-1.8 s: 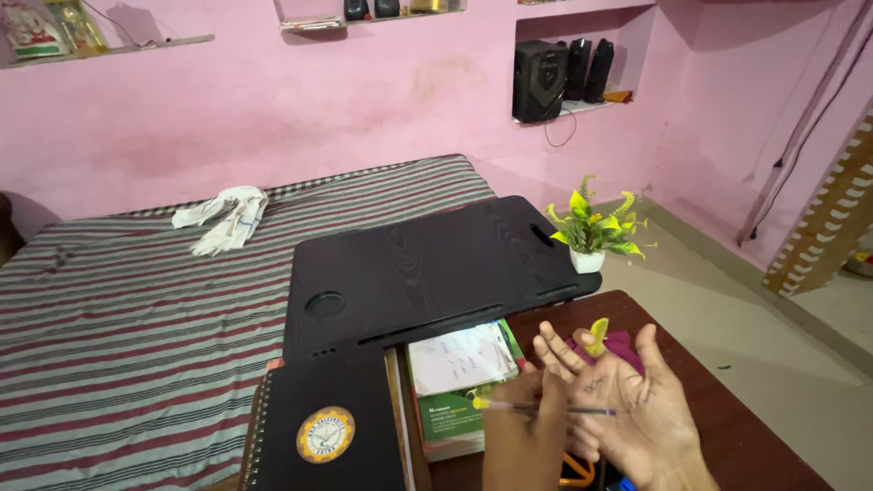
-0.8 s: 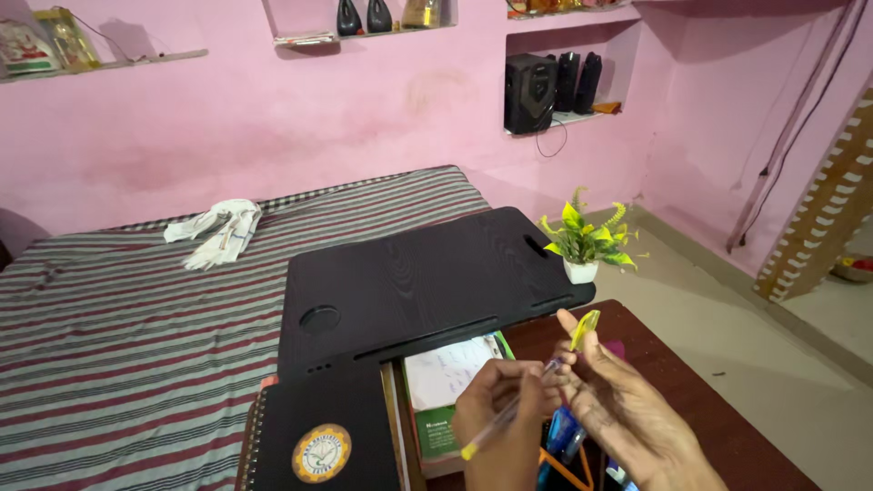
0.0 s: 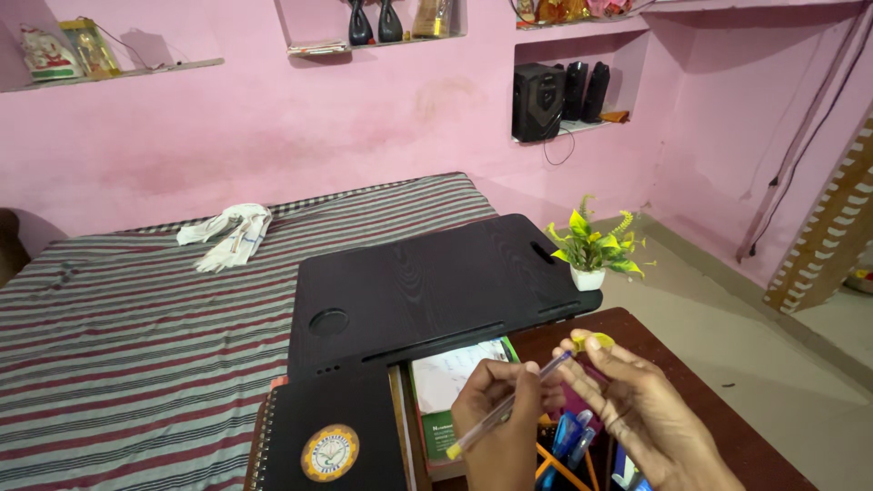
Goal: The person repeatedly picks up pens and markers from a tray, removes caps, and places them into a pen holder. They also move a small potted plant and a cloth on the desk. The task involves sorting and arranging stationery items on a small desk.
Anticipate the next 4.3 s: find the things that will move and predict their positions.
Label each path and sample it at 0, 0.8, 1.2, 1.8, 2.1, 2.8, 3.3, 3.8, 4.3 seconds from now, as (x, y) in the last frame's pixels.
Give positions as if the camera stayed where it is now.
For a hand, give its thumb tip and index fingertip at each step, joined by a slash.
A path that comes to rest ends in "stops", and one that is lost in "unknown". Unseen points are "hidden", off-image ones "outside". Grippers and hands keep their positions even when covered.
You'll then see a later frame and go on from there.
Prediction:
clear pen with yellow end: (507, 405) (520, 280) (513, 266) (537, 414) (553, 391) hidden hidden hidden hidden
yellow pen cap: (593, 342) (599, 272) (596, 257) hidden hidden hidden hidden hidden hidden
light blue pen: hidden hidden hidden hidden hidden hidden hidden (629, 343) (545, 203)
light blue pen cap: hidden hidden hidden hidden hidden hidden hidden (640, 317) (562, 167)
orange and black pen holder: (562, 465) (562, 465) (562, 465) (551, 466) (554, 471) (534, 479) (541, 480) (553, 466) (553, 466)
left hand: (529, 364)/(535, 372) (504, 282)/(530, 288) (507, 262)/(523, 259) (508, 436)/(500, 425) (506, 431)/(508, 417) (611, 447)/(616, 446) (634, 476)/(634, 476) (604, 337)/(635, 348) (530, 234)/(538, 241)
right hand: (595, 344)/(571, 340) (601, 274)/(590, 270) (593, 270)/(586, 254) (553, 395)/(543, 390) (569, 359)/(563, 361) (674, 487)/(653, 478) outside (646, 375)/(647, 356) (575, 164)/(545, 178)

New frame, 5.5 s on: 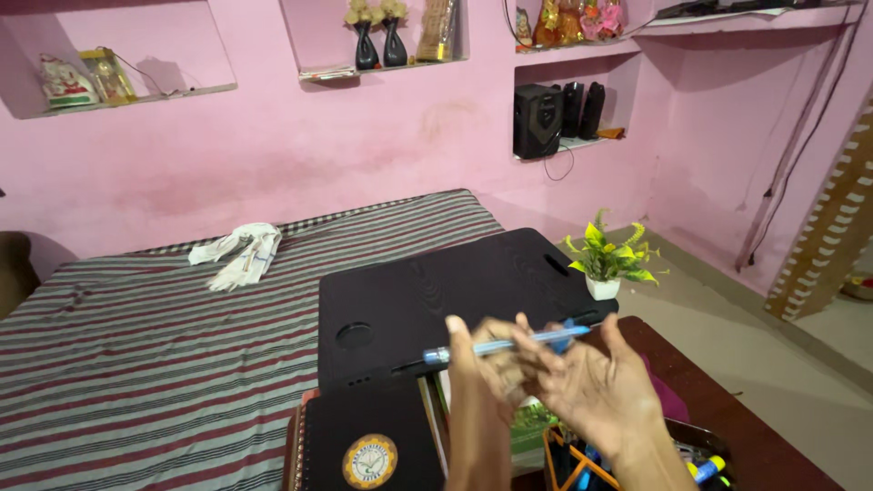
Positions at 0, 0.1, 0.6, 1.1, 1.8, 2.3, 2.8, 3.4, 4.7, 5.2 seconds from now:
light blue pen: (502, 344) (501, 370) (527, 400) (509, 394) (486, 399) (482, 392) (526, 315) (615, 369) hidden hidden
light blue pen cap: (563, 337) (563, 344) (562, 352) (570, 352) (560, 351) (545, 357) (609, 290) (649, 335) hidden hidden
orange and black pen holder: (578, 466) (578, 466) (578, 466) (578, 466) (578, 466) (578, 466) (578, 466) (578, 466) (606, 482) (569, 463)
left hand: (456, 312)/(529, 340) (500, 339)/(545, 346) (510, 369)/(534, 382) (487, 360)/(527, 374) (507, 380)/(508, 375) (513, 367)/(511, 368) (573, 301)/(570, 298) (538, 406)/(528, 390) (587, 432)/(585, 408) (629, 445)/(632, 438)
right hand: (610, 317)/(538, 334) (610, 319)/(527, 341) (613, 316)/(549, 348) (610, 333)/(565, 353) (563, 345)/(547, 346) (545, 355)/(534, 356) (601, 287)/(595, 286) (628, 342)/(634, 344) (615, 446)/(609, 423) outside

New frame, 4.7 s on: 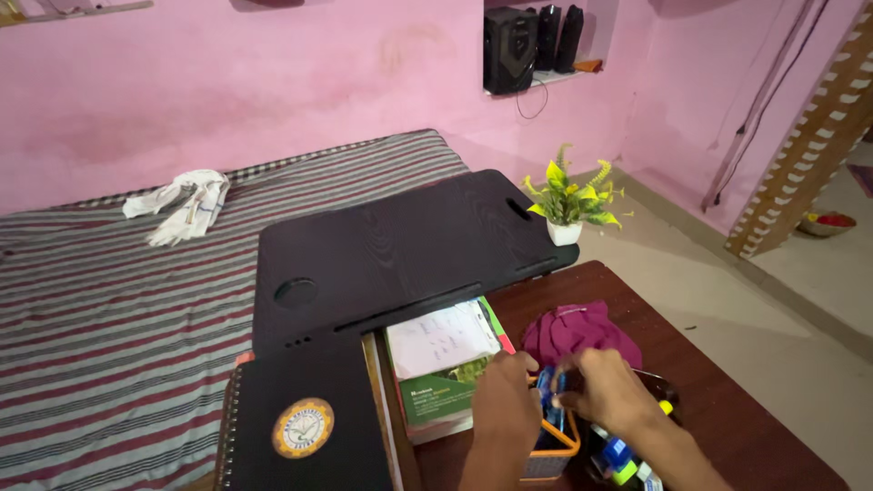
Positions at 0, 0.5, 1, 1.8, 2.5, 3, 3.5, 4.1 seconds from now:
clear pen with dark blue end: hidden hidden (621, 445) (568, 291) (420, 393) (468, 430) (476, 430) (460, 432)
dark blue pen cap: hidden hidden hidden (568, 271) (537, 342) (524, 363) (526, 372) (529, 356)
orange and black pen holder: (548, 443) (505, 429) (539, 430) stops
left hand: (532, 392)/(531, 368) (575, 406)/(577, 398) (567, 411)/(570, 401) (576, 305)/(581, 309) (366, 324)/(473, 363) (481, 379)/(509, 380) (488, 389)/(504, 392) (477, 379)/(504, 392)
right hand: (560, 405)/(556, 382) (639, 485)/(613, 461) (630, 448)/(608, 432) (567, 249)/(556, 262) (590, 318)/(537, 347) (585, 327)/(494, 351) (597, 316)/(514, 368) (597, 324)/(513, 358)

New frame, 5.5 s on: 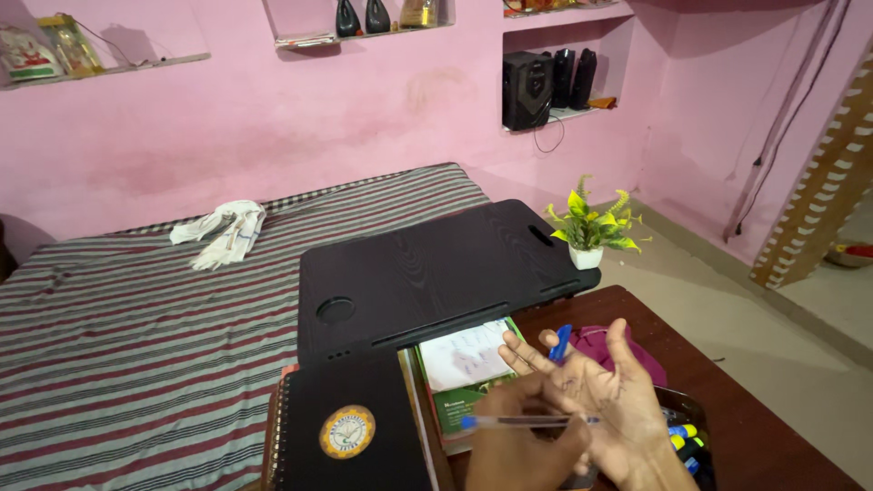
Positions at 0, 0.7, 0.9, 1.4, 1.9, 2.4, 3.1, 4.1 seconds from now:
clear pen with dark blue end: (529, 421) (463, 387) (522, 404) (469, 392) (414, 355) (430, 357) (422, 355) (451, 333)
dark blue pen cap: (561, 342) (565, 330) (544, 313) (545, 308) (508, 307) (474, 349) (480, 352) (519, 283)
left hand: (581, 424)/(573, 421) (522, 367)/(520, 365) (577, 394)/(574, 391) (532, 383)/(526, 385) (436, 349)/(430, 351) (441, 355)/(438, 359) (439, 359)/(438, 362) (471, 299)/(478, 299)
right hand: (629, 317)/(540, 342) (620, 300)/(545, 321) (612, 284)/(524, 310) (599, 278)/(525, 299) (511, 306)/(498, 317) (477, 352)/(488, 362) (480, 355)/(487, 360) (512, 282)/(502, 283)

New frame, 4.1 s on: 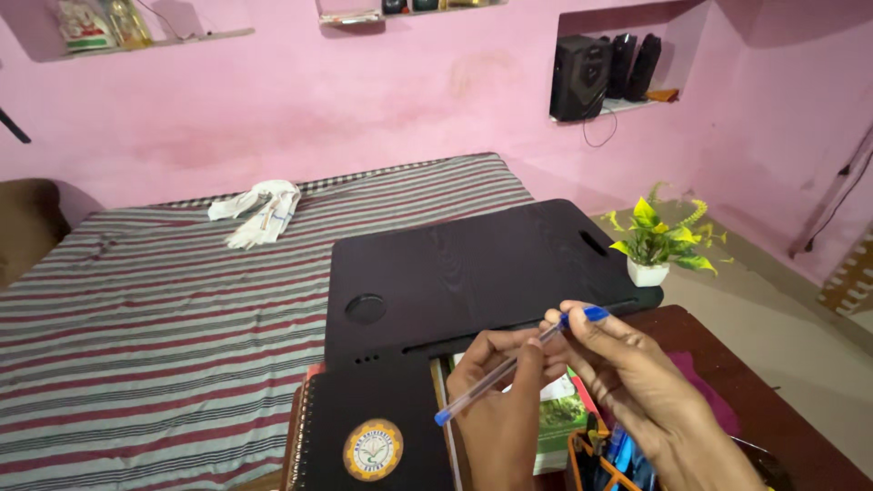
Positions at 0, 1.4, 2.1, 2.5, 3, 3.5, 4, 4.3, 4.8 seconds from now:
clear pen with dark blue end: (502, 370) (684, 385) hidden hidden hidden hidden hidden hidden hidden
dark blue pen cap: (587, 315) (761, 350) hidden hidden hidden hidden hidden hidden hidden
transparent ruler: hidden hidden hidden hidden outside (750, 402) outside outside outside
orange and black pen holder: (604, 466) (621, 490) outside (626, 487) outside outside outside outside outside
left hand: (533, 337)/(540, 336) (636, 438)/(615, 457) (637, 468)/(627, 467) outside (651, 487)/(654, 489) (647, 448)/(636, 405) (619, 481)/(611, 464) (617, 479)/(597, 458) (617, 477)/(595, 448)
right hand: (580, 315)/(564, 310) (746, 377)/(738, 360) (642, 473)/(621, 450) outside outside/(708, 483) (769, 351)/(759, 335) (662, 490)/(645, 466) outside/(702, 487) outside

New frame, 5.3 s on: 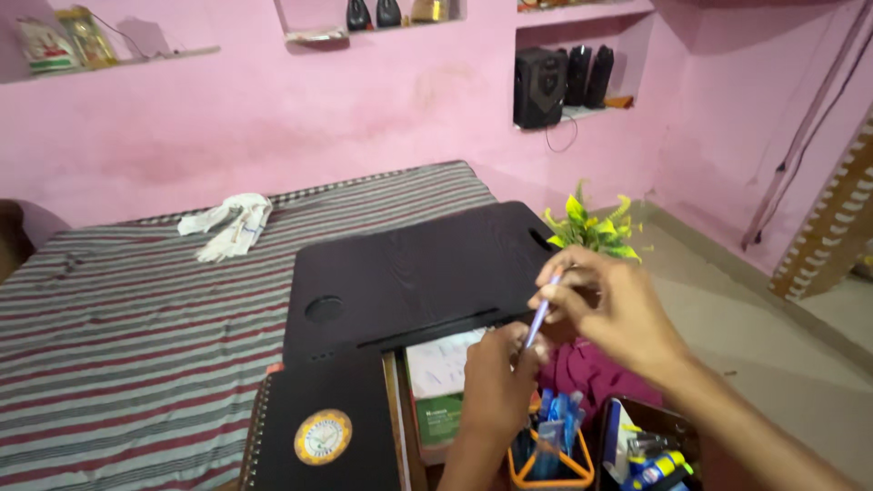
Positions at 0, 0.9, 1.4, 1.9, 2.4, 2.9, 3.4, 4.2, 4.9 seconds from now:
transparent ruler: (548, 443) (548, 443) (548, 443) (548, 443) (431, 224) (354, 233) (364, 255) stops
lavender pencil: (542, 312) (522, 441) (524, 442) (509, 415) (405, 243) (342, 249) (350, 263) (348, 253) (348, 253)
orange and black pen holder: (550, 464) (549, 478) (560, 475) (554, 446) (441, 284) (372, 275) (374, 288) stops
black stationery tray: (649, 449) (649, 449) (649, 449) (649, 449) (649, 449) (649, 449) (649, 449) (649, 449) (616, 469)
left hand: (537, 351)/(538, 340) (511, 437)/(510, 408) outside/(513, 407) (546, 473)/(500, 388) (431, 300)/(407, 233) (366, 291)/(343, 244) (367, 303)/(348, 255) (573, 393)/(570, 382) (572, 449)/(571, 418)
right hand: (549, 290)/(545, 286) (521, 409)/(516, 405) (525, 412)/(522, 407) (586, 403)/(558, 363) (461, 289)/(416, 202) (384, 271)/(347, 216) (384, 290)/(355, 238) (618, 382)/(609, 344) (635, 428)/(627, 391)

